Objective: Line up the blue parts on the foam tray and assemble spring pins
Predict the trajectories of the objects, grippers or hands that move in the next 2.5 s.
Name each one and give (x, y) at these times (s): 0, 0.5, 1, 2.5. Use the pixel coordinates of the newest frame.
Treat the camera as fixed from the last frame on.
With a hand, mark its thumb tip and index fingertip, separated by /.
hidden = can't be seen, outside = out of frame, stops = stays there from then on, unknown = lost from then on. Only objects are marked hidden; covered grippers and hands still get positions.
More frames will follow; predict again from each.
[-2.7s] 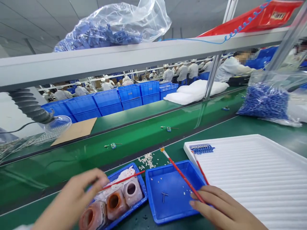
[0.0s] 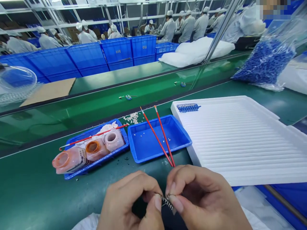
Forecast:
tangled small metal springs: (166, 202) (169, 199) (163, 190) hidden
right hand: (171, 198)/(173, 199) (179, 193)/(179, 199) (170, 190)/(167, 192) unknown

